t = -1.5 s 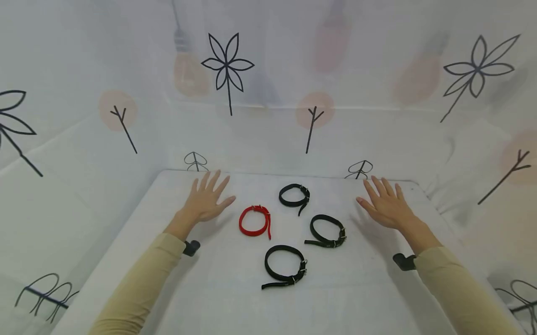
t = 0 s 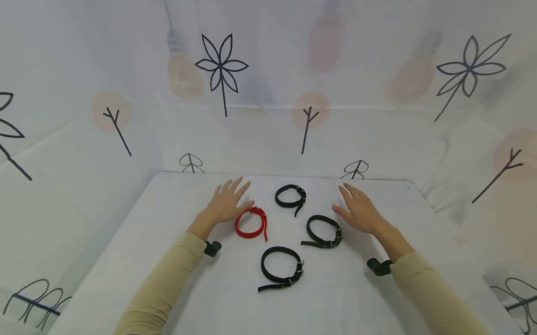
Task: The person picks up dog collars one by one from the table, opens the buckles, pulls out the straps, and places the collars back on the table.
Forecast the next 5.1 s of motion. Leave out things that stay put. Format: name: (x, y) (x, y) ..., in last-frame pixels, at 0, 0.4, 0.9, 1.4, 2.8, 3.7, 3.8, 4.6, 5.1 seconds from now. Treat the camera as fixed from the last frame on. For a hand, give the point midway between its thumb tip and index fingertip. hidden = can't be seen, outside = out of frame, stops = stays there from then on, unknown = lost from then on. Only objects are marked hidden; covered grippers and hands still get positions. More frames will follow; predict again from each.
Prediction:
black dog collar: (290, 196) (290, 196) (290, 196) (290, 196) (290, 197) (293, 194) (294, 195) (301, 203) (297, 199)
left hand: (259, 193) (267, 195) (276, 195) (281, 195) (284, 197) (288, 199) (290, 202) (305, 221) (304, 219)
right hand: (345, 198) (338, 198) (330, 199) (323, 197) (311, 198) (313, 193) (314, 193) (310, 193) (312, 199)

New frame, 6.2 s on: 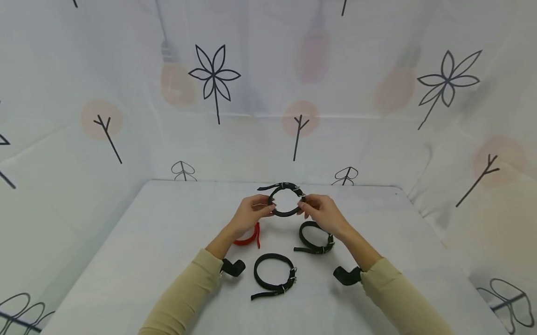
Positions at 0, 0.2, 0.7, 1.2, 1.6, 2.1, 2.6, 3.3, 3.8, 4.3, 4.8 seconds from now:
black dog collar: (286, 199) (285, 200) (288, 204) (282, 204) (277, 210) (275, 213) (276, 214) (274, 212) (272, 213) stops
right hand: (306, 206) (306, 206) (307, 202) (302, 204) (297, 210) (295, 210) (292, 207) (297, 204) (291, 206) (294, 203) (296, 202)

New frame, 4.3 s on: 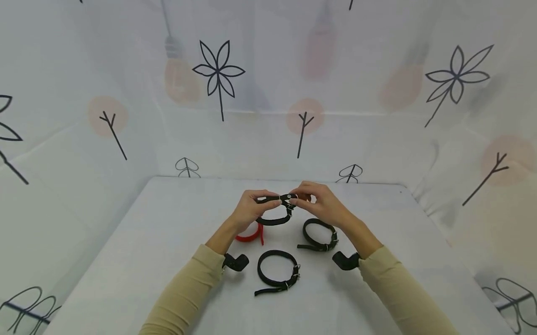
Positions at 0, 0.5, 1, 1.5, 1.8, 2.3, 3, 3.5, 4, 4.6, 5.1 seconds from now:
right hand: (298, 201) (300, 200) (299, 198) (301, 197) (304, 195) (307, 189) (304, 188) (295, 196) (293, 198) (297, 192) (293, 193)

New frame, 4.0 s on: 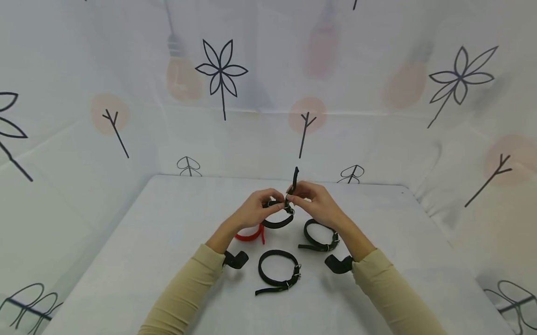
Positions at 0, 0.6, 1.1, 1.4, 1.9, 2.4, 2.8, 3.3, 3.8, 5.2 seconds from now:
left hand: (293, 205) (289, 201) (289, 198) (295, 204) (295, 210) (287, 198) stops

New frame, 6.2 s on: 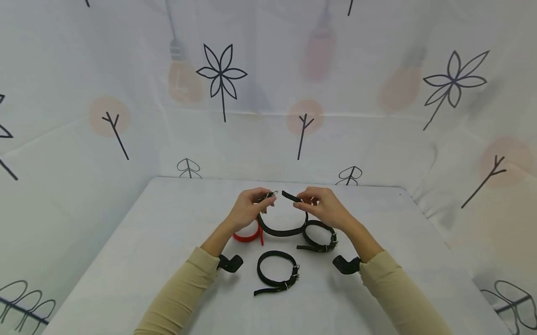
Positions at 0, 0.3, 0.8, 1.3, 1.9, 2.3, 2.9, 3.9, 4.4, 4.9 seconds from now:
black dog collar: (282, 229) (281, 233) (284, 211) (290, 192) stops
left hand: (282, 199) (270, 189) (239, 181) (236, 189) (238, 183) (241, 180) (239, 183) (234, 198) (241, 209) (244, 218)
right hand: (302, 205) (313, 200) (339, 191) (353, 185) (345, 184) (340, 182) (340, 185) (337, 195) (319, 202) (292, 216)

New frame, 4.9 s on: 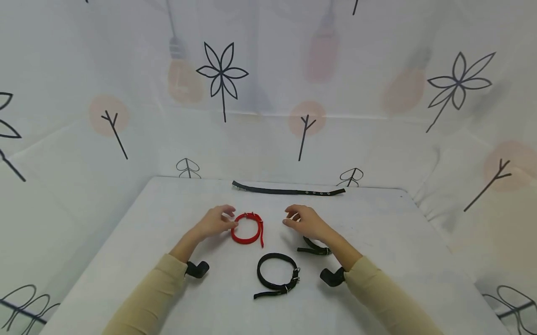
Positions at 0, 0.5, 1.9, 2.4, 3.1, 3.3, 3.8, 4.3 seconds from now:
red dog collar: (247, 228) (247, 229) (265, 213) (271, 213) (275, 209) (275, 207) (277, 201) (277, 206)
left hand: (243, 219) (245, 221) (262, 213) (275, 217) (286, 227) (284, 224) (270, 206) (272, 211)
right hand: (292, 217) (270, 228) (282, 212) (283, 209) (289, 207) (291, 206) (297, 205) (299, 203)

